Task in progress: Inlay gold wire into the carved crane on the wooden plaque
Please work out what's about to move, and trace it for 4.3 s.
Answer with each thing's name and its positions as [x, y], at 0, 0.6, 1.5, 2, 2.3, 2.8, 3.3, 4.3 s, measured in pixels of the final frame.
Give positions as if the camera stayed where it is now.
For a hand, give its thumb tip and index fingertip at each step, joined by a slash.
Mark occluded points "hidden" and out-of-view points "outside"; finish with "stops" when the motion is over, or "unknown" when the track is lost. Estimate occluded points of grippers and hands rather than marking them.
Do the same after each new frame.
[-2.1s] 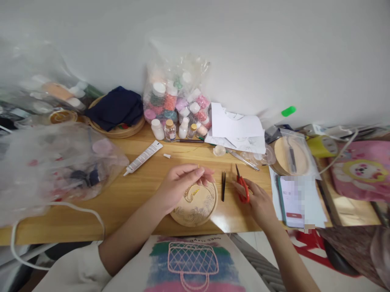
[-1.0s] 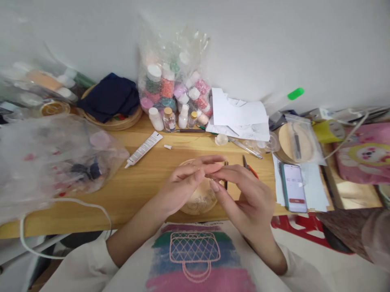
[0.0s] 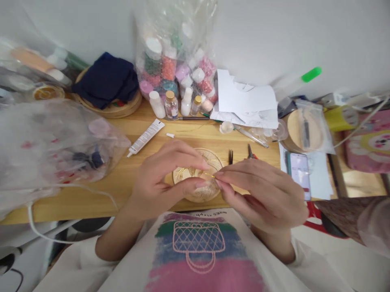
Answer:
short piece of gold wire: [209, 175] [214, 175] [214, 177] [215, 178] [212, 168] [206, 158] [208, 159] [214, 167]
left hand: [207, 182]/[215, 167] [212, 176]/[218, 180] [211, 175]/[212, 175] [214, 178]/[215, 180] [208, 166]/[215, 172] [202, 157]/[204, 160] [204, 156]/[205, 161] [212, 168]/[215, 172]
right hand: [219, 180]/[214, 187] [222, 181]/[212, 183] [226, 180]/[217, 183] [224, 180]/[217, 180] [220, 171]/[213, 172] [206, 157]/[208, 163] [209, 159]/[210, 163] [213, 171]/[215, 174]

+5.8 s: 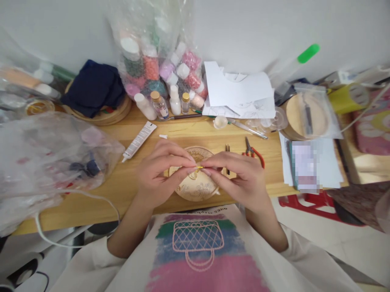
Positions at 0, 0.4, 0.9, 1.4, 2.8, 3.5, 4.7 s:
short piece of gold wire: [199, 167] [203, 171] [205, 172] [201, 158] hidden hidden hidden
white glue tube: [140, 140] [140, 140] [140, 140] [140, 140] [151, 142] [221, 140] [239, 149]
left hand: [195, 164]/[200, 169] [200, 171]/[204, 173] [199, 170]/[204, 176] [195, 158]/[199, 162] [148, 153]/[146, 146] [171, 172]/[173, 171] [227, 198]/[221, 176]
right hand: [206, 171]/[199, 169] [207, 172]/[203, 175] [210, 173]/[206, 177] [202, 158]/[201, 162] [201, 147]/[199, 148] [231, 124]/[215, 136] [259, 129]/[226, 143]

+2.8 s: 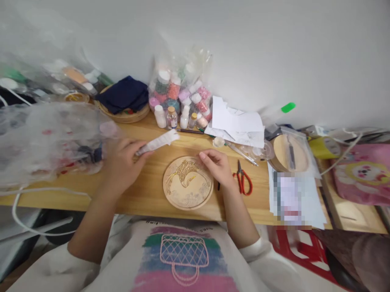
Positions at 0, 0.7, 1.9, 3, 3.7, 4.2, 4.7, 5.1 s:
white glue tube: [158, 143] [216, 157] [232, 165] [215, 156] [221, 159] [225, 162] [224, 158] [223, 157]
white charging cable: [49, 190] [49, 190] [49, 190] [49, 190] [55, 202] hidden outside outside
left hand: [153, 151]/[153, 145] [166, 175]/[168, 175] [213, 213]/[212, 190] [223, 215]/[226, 200] [86, 197]/[91, 202] unknown
right hand: [199, 155]/[197, 158] [226, 142]/[212, 150] [246, 148]/[220, 156] [222, 149]/[212, 152] [225, 149]/[216, 151] [229, 150]/[220, 152] stops

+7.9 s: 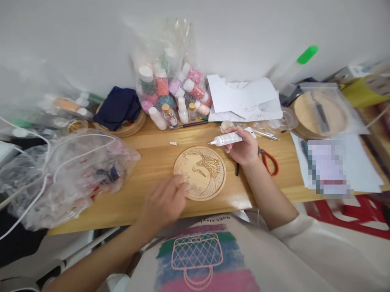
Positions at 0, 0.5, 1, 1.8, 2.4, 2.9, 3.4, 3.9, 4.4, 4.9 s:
white glue tube: [231, 138] [233, 136] [231, 135] [234, 139] [223, 139] stops
round wooden crane plaque: [200, 173] [195, 173] [193, 176] [191, 173] stops
left hand: [180, 192]/[183, 187] [241, 203]/[232, 168] [255, 214]/[242, 174] [252, 211]/[248, 176] [254, 208]/[249, 182] [252, 200]/[249, 183] [250, 201]/[249, 184] [249, 201]/[250, 184] [248, 197]/[248, 184] [247, 198]/[247, 185]
right hand: [236, 125]/[226, 133] [235, 130]/[229, 133] [232, 126]/[221, 130] [224, 134]/[223, 137] [226, 126]/[215, 140] [213, 137]/[214, 140] stops

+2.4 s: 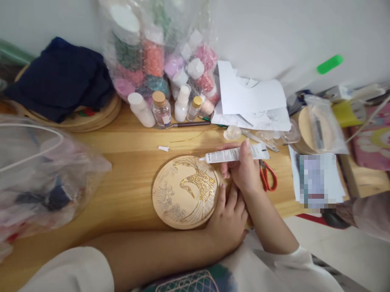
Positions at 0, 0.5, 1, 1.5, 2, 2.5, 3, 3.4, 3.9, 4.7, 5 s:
left hand: [251, 226]/[248, 197] [252, 220]/[248, 199] [250, 221]/[247, 199] stops
right hand: [243, 139]/[221, 152] [222, 150]/[220, 152] [220, 147]/[218, 151] [219, 149]/[217, 153] [219, 150]/[217, 152] stops

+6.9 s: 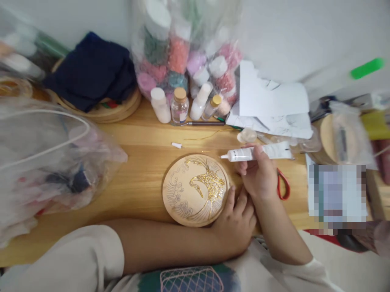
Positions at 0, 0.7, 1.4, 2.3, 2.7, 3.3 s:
white glue tube: [257, 152] [276, 158] hidden hidden hidden hidden
left hand: [256, 224]/[255, 203] [172, 141]/[173, 139] unknown
right hand: [255, 144]/[244, 149] [283, 142]/[272, 153] unknown

